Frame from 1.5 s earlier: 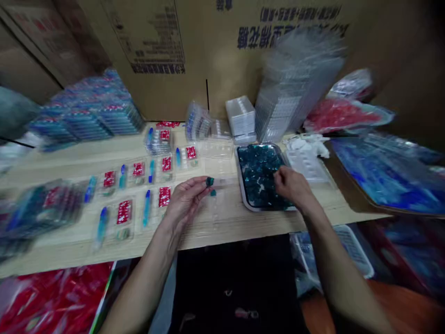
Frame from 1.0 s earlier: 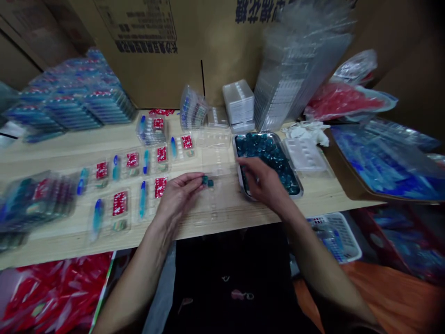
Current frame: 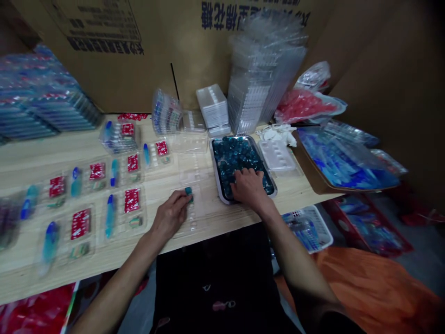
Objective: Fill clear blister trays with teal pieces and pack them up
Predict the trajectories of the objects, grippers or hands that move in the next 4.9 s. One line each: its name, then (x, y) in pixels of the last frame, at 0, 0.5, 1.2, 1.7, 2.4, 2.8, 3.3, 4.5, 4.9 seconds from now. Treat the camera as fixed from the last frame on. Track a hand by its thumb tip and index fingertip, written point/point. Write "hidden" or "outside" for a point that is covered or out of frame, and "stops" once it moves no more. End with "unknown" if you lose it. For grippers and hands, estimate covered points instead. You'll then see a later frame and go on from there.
small teal piece: hidden (212, 181) (196, 187) (202, 191) (189, 197) stops
small teal piece: hidden hidden hidden hidden hidden (208, 186) (186, 206) stops
left hand: (185, 205)/(193, 200) (212, 180)/(211, 176) (196, 186)/(196, 182) (202, 193)/(204, 184) (190, 208)/(197, 205) (191, 191)/(195, 188) (179, 198)/(180, 193) (196, 197)/(195, 192) (194, 203)/(193, 194)
right hand: (234, 183)/(235, 178) (216, 185)/(212, 183) (202, 191)/(199, 186) (206, 185)/(203, 188) (232, 182)/(231, 177) (211, 191)/(209, 186) (212, 194)/(207, 188) (200, 203)/(196, 198) (197, 203)/(194, 202)

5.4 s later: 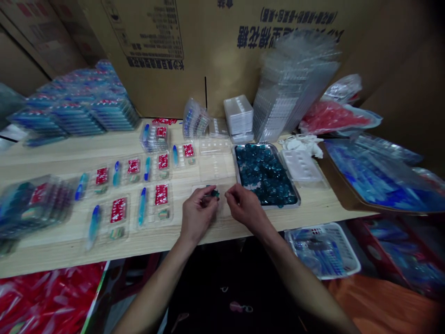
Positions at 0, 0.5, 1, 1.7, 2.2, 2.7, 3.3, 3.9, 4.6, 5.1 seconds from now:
clear blister tray: (216, 204) (216, 204) (216, 204) (202, 202) (202, 204) (200, 234) (128, 210) (141, 208) outside (7, 197)
blister pack with blue pen and red packet: (156, 204) (156, 204) (156, 204) (156, 204) (156, 204) (156, 204) (156, 204) (161, 207) (20, 197) (15, 202)
small teal piece: (210, 187) (210, 187) (210, 187) (201, 190) (201, 189) (209, 216) (145, 189) (151, 194) hidden hidden
small teal piece: (211, 195) (211, 195) (211, 195) (202, 197) (202, 196) (208, 224) (143, 197) (151, 201) hidden hidden
small teal piece: (212, 202) (212, 202) (212, 202) (203, 205) (204, 204) (206, 233) (140, 205) hidden hidden hidden
small teal piece: (215, 193) (217, 196) (211, 211) (205, 211) (205, 211) (204, 242) (136, 216) hidden hidden hidden
left hand: (219, 198)/(217, 186) (219, 196)/(217, 193) (204, 214)/(204, 210) (209, 223)/(213, 220) (204, 230)/(213, 221) (202, 262)/(211, 250) (139, 221)/(123, 211) (172, 218)/(158, 209) (57, 206)/(15, 207) (99, 192)/(89, 191)
right hand: (225, 194)/(226, 198) (226, 195)/(231, 200) (273, 181)/(270, 168) (231, 216)/(221, 213) (227, 223)/(213, 223) (237, 210)/(231, 205) (167, 202)/(166, 185) (181, 202)/(172, 196) (187, 203)/(184, 198) (193, 199)/(181, 194)

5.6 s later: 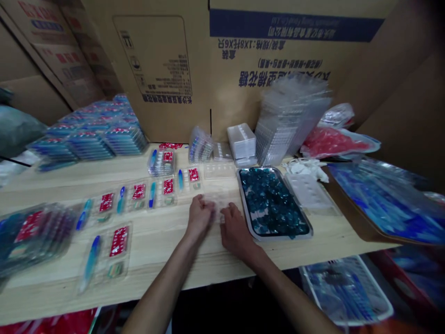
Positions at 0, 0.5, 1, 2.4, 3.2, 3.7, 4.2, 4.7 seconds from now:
clear blister tray: (217, 206) (215, 194) (209, 217) (220, 216) stops
small teal piece: hidden hidden hidden hidden (205, 203) (208, 196) (210, 196) (215, 194)
left hand: (215, 203)/(207, 196) (211, 205)/(200, 196) (204, 211)/(194, 197) (223, 243)/(229, 232) (209, 203)/(205, 199) (205, 199)/(210, 198) (211, 198)/(216, 193) (217, 189)/(214, 191)
right hand: (225, 228)/(221, 214) (227, 206)/(225, 199) (218, 219)/(211, 208) (265, 189)/(262, 180) (260, 205)/(254, 196) (265, 206)/(261, 199) (254, 191)/(251, 191) (230, 210)/(224, 206)

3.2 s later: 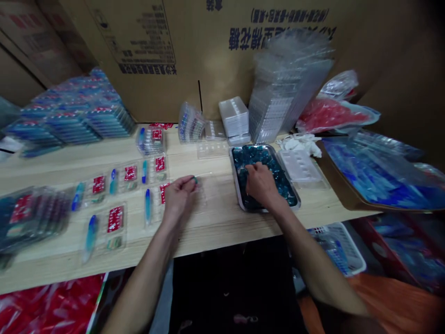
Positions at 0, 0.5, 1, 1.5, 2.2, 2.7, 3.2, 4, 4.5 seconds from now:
small teal piece: (195, 180) (199, 175) (200, 174) (203, 171) (201, 176) (200, 174) (206, 174) (218, 175) (212, 174)
small teal piece: hidden hidden hidden hidden hidden hidden hidden (234, 169) (216, 199)
left hand: (197, 180)/(195, 177) (196, 177)/(201, 176) (201, 176)/(206, 170) (204, 166)/(202, 168) (200, 177)/(204, 177) (202, 181)/(205, 182) (219, 176)/(221, 171) (219, 175)/(219, 171) (208, 182)/(213, 181)
right hand: (250, 180)/(244, 173) (255, 181)/(252, 176) (243, 166)/(240, 167) (219, 186)/(213, 182) (217, 208)/(208, 203) (219, 202)/(209, 195) (248, 175)/(248, 167) (233, 171)/(233, 169) (219, 202)/(214, 198)

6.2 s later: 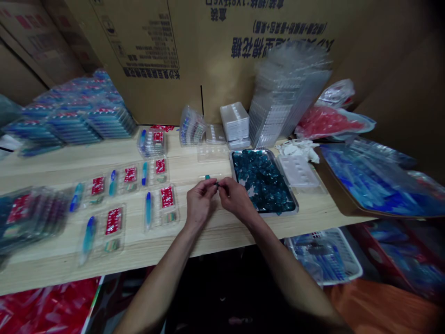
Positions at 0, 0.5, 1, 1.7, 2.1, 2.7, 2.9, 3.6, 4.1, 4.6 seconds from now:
clear blister tray: (213, 195) (213, 195) (213, 195) (213, 195) (213, 195) (213, 195) (211, 192) (205, 229) (167, 216) (150, 210)
small teal piece: (207, 177) (207, 177) (207, 177) (207, 177) (207, 177) (207, 177) (209, 178) (206, 213) (175, 203) (148, 195)
small teal piece: (218, 184) (210, 185) (210, 185) (210, 185) (210, 185) (210, 185) (211, 184) (208, 220) (178, 210) (152, 201)
small teal piece: hidden hidden (250, 175) (219, 184) (211, 196) (213, 194) (213, 204) (211, 235) (185, 224) (160, 215)
left hand: (219, 187)/(217, 180) (202, 195)/(208, 192) (211, 198)/(217, 195) (216, 185)/(213, 180) (207, 183)/(203, 179) (211, 201)/(215, 200) (217, 202)/(222, 203) (220, 265)/(222, 252) (170, 204)/(173, 196) (152, 221)/(147, 209)
right hand: (221, 189)/(219, 189) (250, 190)/(244, 182) (251, 180)/(248, 173) (224, 188)/(219, 179) (218, 200)/(204, 185) (228, 207)/(222, 196) (227, 206)/(222, 198) (239, 200)/(232, 192) (202, 206)/(188, 192) (169, 207)/(165, 199)

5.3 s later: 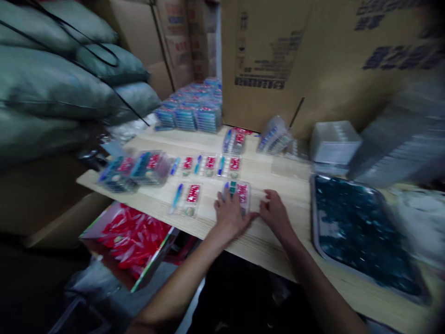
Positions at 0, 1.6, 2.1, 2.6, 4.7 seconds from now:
clear blister tray: (234, 195) (151, 160) stops
blister pack with blue pen and red packet: (238, 198) (153, 162) stops
blister pack with blue pen and red packet: (230, 167) (230, 167) (230, 167) (250, 177) (246, 178)
blister pack with blue pen and red packet: (206, 165) (206, 165) (206, 165) (215, 165) (219, 174)
clear blister tray: (289, 168) (289, 168) (289, 168) (289, 168) (285, 202)
left hand: (253, 212)/(238, 196) (126, 162)/(131, 165) (132, 161)/(117, 153) (233, 185)/(228, 178) (290, 202)/(285, 193)
right hand: (263, 202)/(263, 191) (264, 214)/(257, 205) (257, 206)/(249, 195) (249, 203)/(243, 190) (302, 200)/(296, 182)

